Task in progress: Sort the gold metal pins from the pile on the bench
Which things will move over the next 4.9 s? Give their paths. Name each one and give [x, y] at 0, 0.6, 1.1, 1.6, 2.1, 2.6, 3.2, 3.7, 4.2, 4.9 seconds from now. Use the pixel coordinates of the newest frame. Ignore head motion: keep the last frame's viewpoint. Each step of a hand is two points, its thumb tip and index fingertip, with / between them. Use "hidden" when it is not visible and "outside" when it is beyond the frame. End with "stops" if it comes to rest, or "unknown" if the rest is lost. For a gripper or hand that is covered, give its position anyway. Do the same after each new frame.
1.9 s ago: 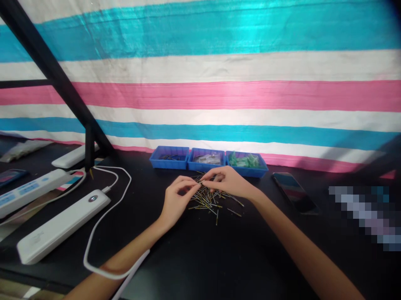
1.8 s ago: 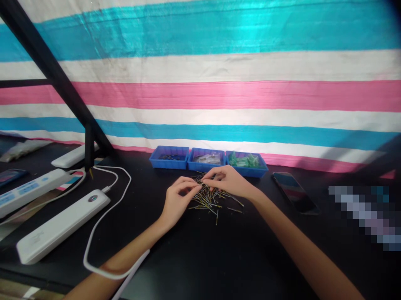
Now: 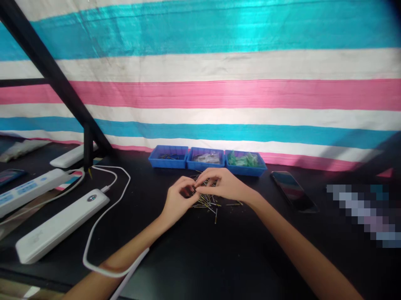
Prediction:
thin dark metal pin: [195, 188] [180, 158] hidden hidden hidden hidden hidden hidden hidden hidden
left hand: [199, 192]/[200, 189] [179, 160]/[177, 157] [208, 192]/[208, 167] [212, 208]/[221, 198] [218, 214]/[226, 208] [215, 209]/[221, 202] [221, 217]/[223, 215] [215, 207]/[216, 206] [215, 209]/[216, 205] [213, 204]/[214, 200]
right hand: [199, 192]/[196, 188] [215, 186]/[214, 184] [238, 215]/[224, 187] [230, 207]/[232, 199] [222, 204]/[221, 204] [224, 201]/[225, 203] [219, 206]/[218, 207] [238, 191]/[233, 190] [326, 203]/[312, 196] [316, 198]/[306, 198]

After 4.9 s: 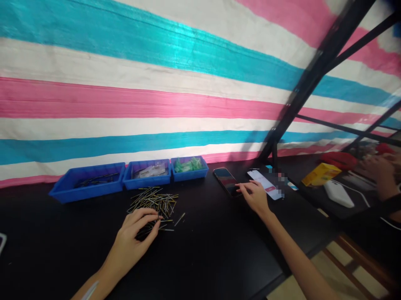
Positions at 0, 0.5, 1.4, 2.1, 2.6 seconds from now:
left hand: [159, 225]/[161, 219] [159, 227]/[162, 221] [168, 239]/[173, 233] [164, 233]/[167, 231] [161, 228]/[163, 226]
right hand: [241, 184]/[236, 186] [238, 187]/[236, 184] [175, 230]/[173, 227] [171, 235]/[168, 233] [173, 227]/[169, 229]

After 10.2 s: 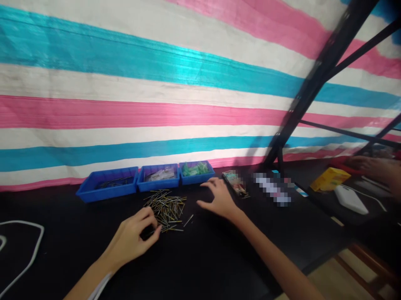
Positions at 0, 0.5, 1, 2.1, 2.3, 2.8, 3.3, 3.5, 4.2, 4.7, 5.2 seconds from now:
thin dark metal pin: hidden hidden [168, 222] [146, 202] [118, 192] hidden hidden hidden hidden hidden hidden
thin dark metal pin: hidden hidden hidden hidden hidden hidden hidden hidden [177, 224] [175, 225] [162, 216]
left hand: [159, 227]/[156, 229] [169, 237]/[168, 237] [167, 226]/[169, 218] [147, 206]/[146, 201] [121, 196]/[119, 190] [114, 196]/[111, 184] [162, 228]/[163, 222] [163, 228]/[166, 223] [177, 231]/[178, 229] [173, 227]/[174, 225] [160, 217]/[160, 214]
right hand: [201, 203]/[204, 186] [182, 223]/[181, 216] [188, 210]/[186, 205] [187, 220]/[181, 215] [192, 216]/[188, 211] [191, 219]/[187, 205] [194, 215]/[188, 211] [194, 214]/[188, 212] [182, 224]/[178, 222] [179, 230]/[177, 231] [186, 218]/[182, 217]

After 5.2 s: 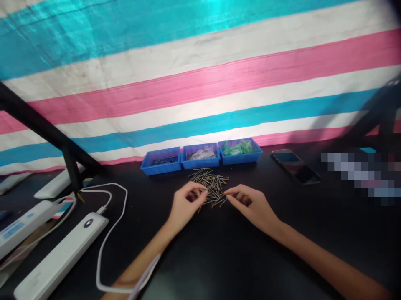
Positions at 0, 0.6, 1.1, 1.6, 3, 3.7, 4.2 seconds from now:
thin dark metal pin: [206, 192] [155, 164] hidden hidden hidden hidden hidden
left hand: [205, 192]/[205, 189] [155, 167]/[153, 164] [162, 169]/[157, 159] [189, 206]/[190, 196] [220, 208]/[218, 205] [221, 209]/[219, 208] [226, 214]/[223, 212]
right hand: [231, 197]/[226, 195] [229, 206]/[223, 206] [227, 212]/[221, 212] [225, 218]/[218, 217] [223, 212]/[222, 213] [222, 216]/[220, 215] [223, 208]/[222, 210]

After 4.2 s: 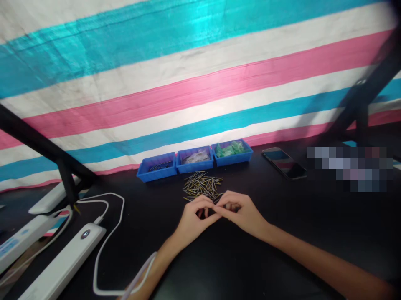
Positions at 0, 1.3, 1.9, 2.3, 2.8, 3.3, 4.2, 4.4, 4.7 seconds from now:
left hand: [220, 213]/[218, 212] [151, 173]/[150, 164] [182, 185]/[185, 186] [191, 190]/[193, 193] [197, 195]/[198, 195] [206, 202]/[203, 204] [209, 206]/[212, 204] stops

